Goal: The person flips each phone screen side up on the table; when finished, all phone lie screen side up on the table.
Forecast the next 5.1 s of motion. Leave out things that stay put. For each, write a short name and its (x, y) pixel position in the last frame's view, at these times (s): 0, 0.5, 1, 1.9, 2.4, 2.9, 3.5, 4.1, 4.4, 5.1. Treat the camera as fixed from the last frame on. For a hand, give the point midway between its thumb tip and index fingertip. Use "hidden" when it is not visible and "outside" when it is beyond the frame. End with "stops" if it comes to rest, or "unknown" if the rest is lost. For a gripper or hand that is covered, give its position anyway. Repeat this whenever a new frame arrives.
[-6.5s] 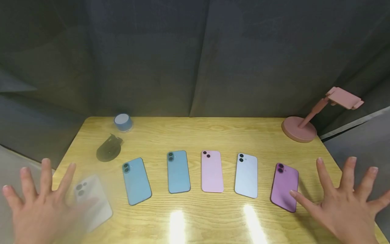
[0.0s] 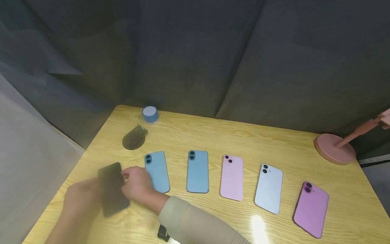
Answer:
teal phone: (157, 172) (157, 172) (157, 172) (156, 173) (154, 171) (152, 167) (150, 163) (148, 165) (150, 167) (153, 172)
right hand: (133, 178) (129, 178) (149, 170) (171, 162) (172, 161) (170, 158) (157, 157) (163, 157) (165, 159) (170, 165)

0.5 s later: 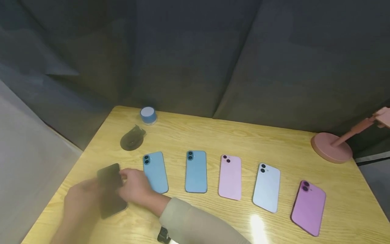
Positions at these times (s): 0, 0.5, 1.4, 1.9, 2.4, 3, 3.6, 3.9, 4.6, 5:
teal phone: (156, 173) (156, 173) (155, 174) (152, 172) (150, 167) (148, 163) (146, 165) (149, 167) (152, 172) (152, 174)
right hand: (127, 178) (147, 171) (169, 162) (170, 161) (168, 159) (155, 157) (162, 157) (164, 159) (168, 166) (169, 168)

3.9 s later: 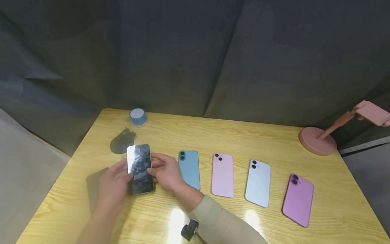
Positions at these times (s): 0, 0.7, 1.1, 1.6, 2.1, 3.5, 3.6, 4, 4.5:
teal phone: (140, 169) (143, 175) stops
teal phone: (190, 171) (190, 171) (190, 171) (190, 171) (190, 171) (188, 172) (187, 172) (185, 171) (178, 169)
left hand: (137, 164) (139, 170) (140, 171) (137, 171) (137, 171) (184, 164) (184, 165) (189, 164) (185, 161)
right hand: (156, 161) (161, 167) (162, 169) (162, 169) (162, 170) (206, 160) (205, 161) (195, 162) (189, 168)

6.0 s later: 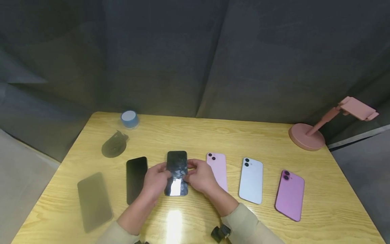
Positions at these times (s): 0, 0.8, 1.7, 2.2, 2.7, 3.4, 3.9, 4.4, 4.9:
light pink phone: (218, 174) (218, 174) (218, 174) (218, 174) (216, 173) (217, 173) (215, 167) (214, 164) (215, 160)
left hand: (175, 166) (172, 164) (197, 162) (210, 164) (212, 164) (215, 165) (211, 162) (212, 158) (217, 154)
right hand: (191, 168) (194, 165) (225, 165) (233, 164) (232, 162) (230, 166) (229, 161) (228, 158) (224, 153)

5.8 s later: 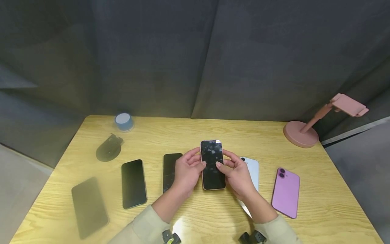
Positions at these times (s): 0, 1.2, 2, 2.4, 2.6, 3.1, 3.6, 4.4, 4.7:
light pink phone: (213, 165) (209, 173) stops
pale blue phone: (251, 178) (251, 178) (251, 178) (251, 178) (251, 178) (251, 178) (249, 180) (246, 173) (242, 170)
left hand: (209, 154) (207, 163) (207, 166) (207, 165) (209, 163) (236, 167) (246, 167) (252, 170) (250, 167)
right hand: (223, 156) (223, 165) (226, 163) (227, 166) (232, 167) (261, 171) (264, 169) (257, 171) (251, 174)

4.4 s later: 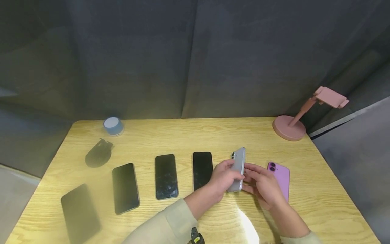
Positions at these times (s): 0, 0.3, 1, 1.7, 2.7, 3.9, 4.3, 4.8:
left hand: (243, 166) (241, 163) (238, 165) (239, 167) (235, 169) (272, 178) (286, 183) (278, 179)
right hand: (248, 167) (242, 170) (253, 168) (255, 169) (255, 171) (292, 177) (298, 179) (297, 179)

